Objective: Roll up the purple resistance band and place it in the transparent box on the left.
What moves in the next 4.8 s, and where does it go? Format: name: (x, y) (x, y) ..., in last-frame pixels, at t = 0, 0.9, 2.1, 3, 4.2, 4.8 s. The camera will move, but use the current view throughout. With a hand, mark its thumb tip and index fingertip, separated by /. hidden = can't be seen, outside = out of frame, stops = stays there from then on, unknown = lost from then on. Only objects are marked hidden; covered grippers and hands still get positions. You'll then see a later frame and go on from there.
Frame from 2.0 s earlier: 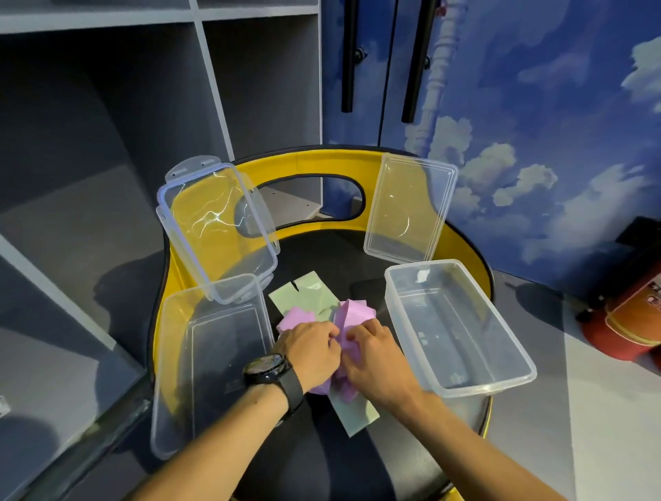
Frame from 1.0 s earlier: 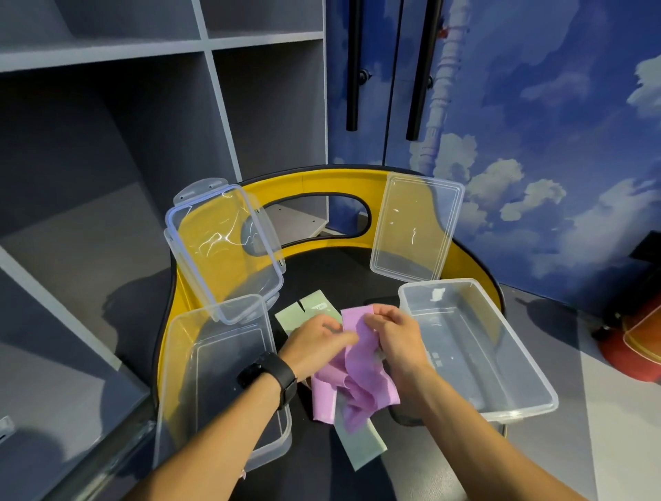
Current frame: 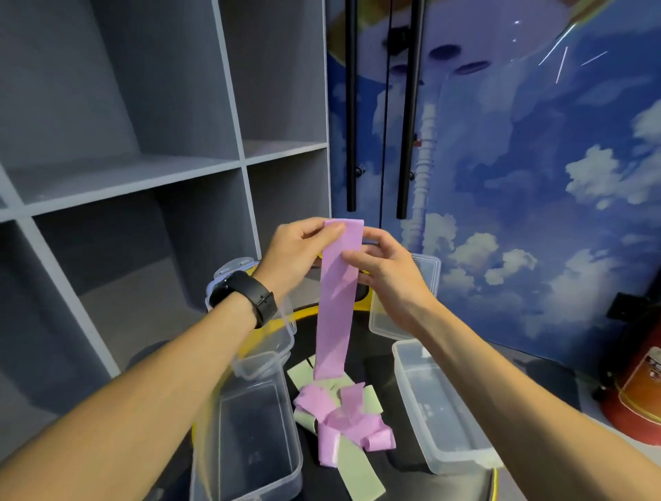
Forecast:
purple resistance band: (337, 300) (333, 245) (335, 373) (343, 419) (345, 394) (346, 388)
left hand: (339, 222)/(347, 223) (318, 134)/(328, 133) (328, 312)/(337, 308) (335, 365)/(342, 353) (333, 349)/(338, 339) (332, 346)/(335, 334)
right hand: (344, 249)/(347, 233) (327, 335)/(325, 325) (355, 322)/(351, 311) (346, 360)/(341, 359) (347, 347)/(343, 337) (348, 349)/(347, 335)

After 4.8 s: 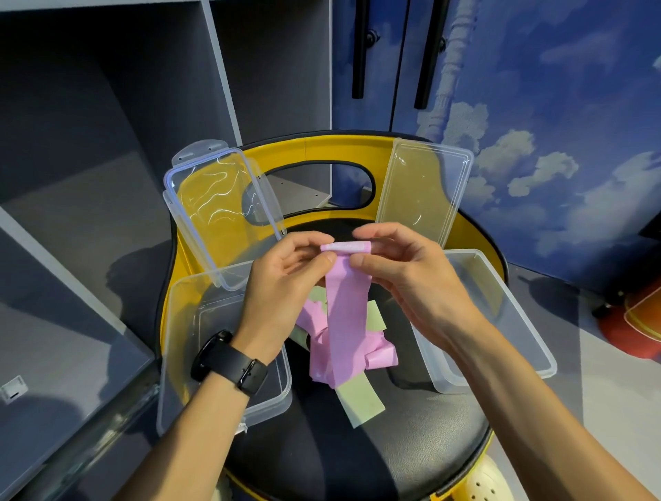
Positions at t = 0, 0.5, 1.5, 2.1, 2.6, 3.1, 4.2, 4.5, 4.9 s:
purple resistance band: (347, 308) (346, 305) (348, 295) (342, 288) (343, 282) (346, 291) (351, 282) (345, 285) (347, 286)
left hand: (330, 254)/(334, 237) (336, 252)/(337, 233) (333, 253)/(335, 232) (331, 251)/(330, 227) (331, 250)/(333, 224) (337, 271)/(342, 247) (337, 261)/(341, 239) (334, 257)/(341, 234) (333, 264)/(339, 246)
right hand: (353, 258)/(352, 240) (354, 255)/(351, 240) (353, 258)/(352, 242) (356, 257)/(353, 242) (368, 253)/(360, 239) (360, 263)/(351, 257) (365, 267)/(361, 248) (354, 267)/(345, 251) (359, 272)/(346, 253)

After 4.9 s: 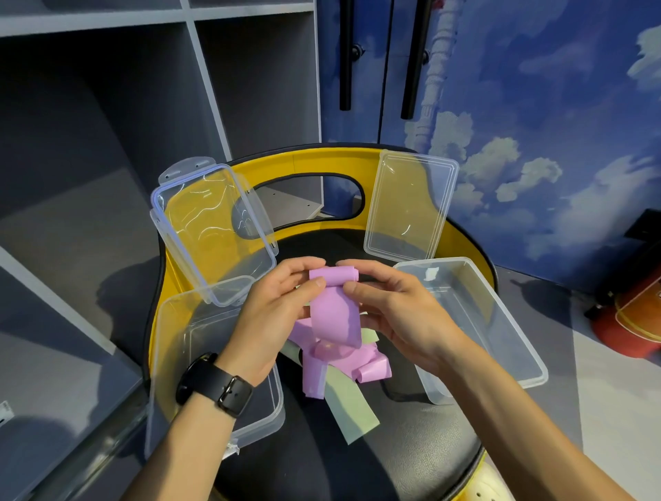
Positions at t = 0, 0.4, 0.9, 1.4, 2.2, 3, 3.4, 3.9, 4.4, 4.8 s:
purple resistance band: (335, 303) (336, 306) (330, 291) (326, 294) (218, 354) (209, 434) (212, 433) (196, 435) stops
left hand: (320, 280)/(326, 261) (319, 296)/(330, 278) (316, 297)/(324, 274) (317, 301)/(324, 277) (228, 359)/(234, 347) (202, 414)/(217, 418) (218, 416)/(217, 422) (241, 361)/(244, 371) (354, 313)/(355, 312) (358, 318)/(350, 333)
right hand: (347, 286)/(334, 268) (344, 284)/(334, 281) (342, 286)/(336, 282) (337, 293)/(336, 277) (225, 365)/(231, 344) (259, 340)/(256, 331) (260, 345)/(257, 337) (275, 341)/(272, 334) (357, 328)/(359, 324) (372, 325)/(363, 317)

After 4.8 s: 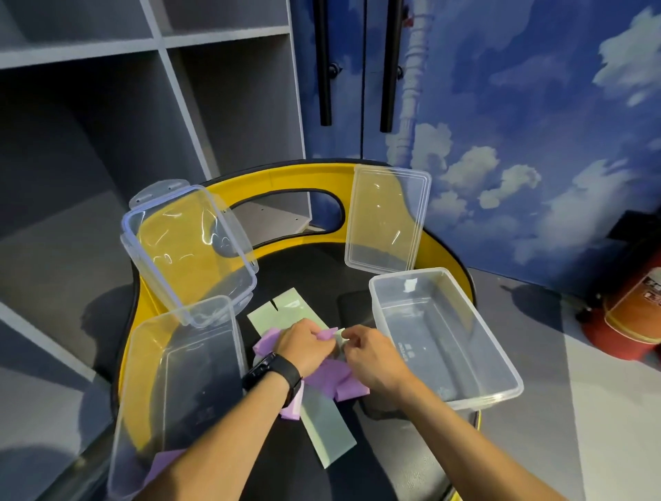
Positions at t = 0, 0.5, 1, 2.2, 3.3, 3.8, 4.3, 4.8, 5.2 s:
purple resistance band: (333, 372) (320, 339) (295, 255) (271, 184) (260, 275) (297, 225) (253, 187) (264, 191) (264, 237)
left hand: (335, 334)/(327, 350) (303, 286)/(315, 277) (289, 172)/(296, 161) (238, 12)/outside (273, 123)/(284, 121) (276, 106)/(285, 101) outside/(236, 2) (230, 7)/(248, 16) (260, 104)/(275, 107)
right hand: (348, 341)/(340, 333) (316, 285)/(304, 282) (299, 214)/(288, 205) (273, 287)/(273, 294) (257, 152)/(270, 135) (291, 111)/(282, 113) (266, 252)/(260, 245) (272, 292)/(275, 252) (275, 96)/(266, 89)

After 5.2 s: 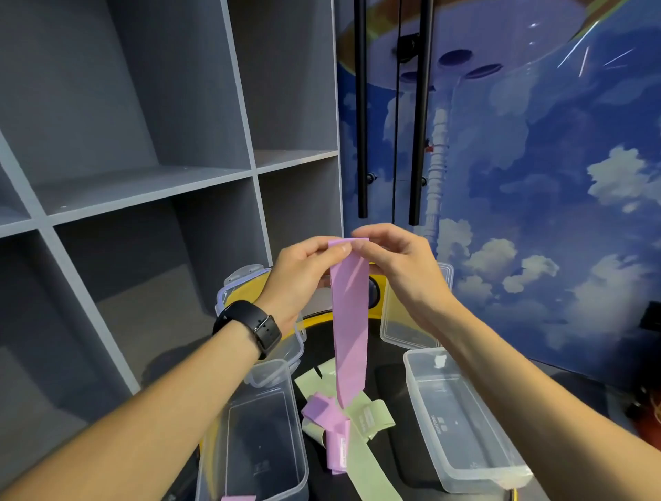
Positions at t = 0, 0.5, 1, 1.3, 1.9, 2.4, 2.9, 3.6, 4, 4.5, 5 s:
purple resistance band: (350, 318) (351, 365) (358, 413) (352, 404) (355, 401) (357, 399) (362, 395) (361, 391) (362, 388) (355, 380) (359, 388)
left hand: (345, 241)/(351, 239) (344, 296)/(351, 284) (341, 362)/(348, 350) (337, 354)/(343, 346) (342, 359)/(348, 340) (345, 357)/(351, 348) (350, 355)/(351, 336) (347, 352)/(350, 339) stops
right hand: (355, 238)/(350, 234) (351, 290)/(348, 289) (358, 355)/(353, 354) (352, 348)/(348, 347) (358, 351)/(354, 349) (359, 357)/(358, 348) (363, 355)/(363, 349) (363, 353)/(360, 348) (367, 350)/(363, 344) (365, 347)/(364, 329) (367, 353)/(360, 342)

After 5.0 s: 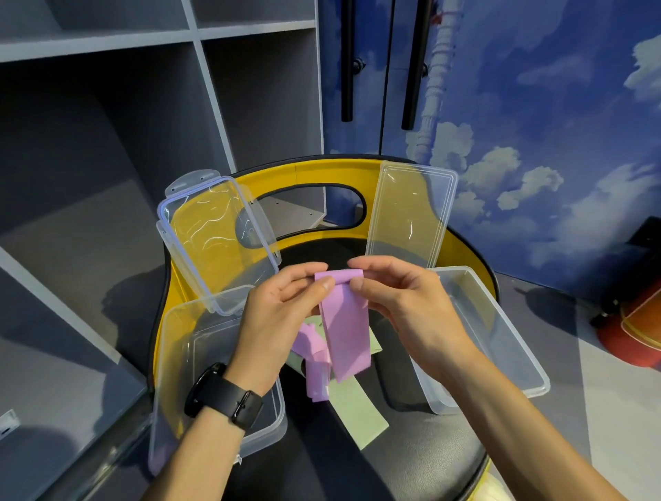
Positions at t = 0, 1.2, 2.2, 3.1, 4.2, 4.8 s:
purple resistance band: (345, 320) (345, 305) (335, 313) (337, 309) (335, 314) (335, 304)
left hand: (330, 281)/(329, 261) (324, 277)/(316, 243) (327, 284)/(333, 260) (322, 283)/(313, 248) (330, 298)/(331, 267) (318, 292)/(321, 273)
right hand: (356, 277)/(347, 263) (360, 269)/(353, 262) (350, 273)/(348, 262) (355, 278)/(347, 265) (348, 288)/(339, 286) (355, 284)/(348, 273)

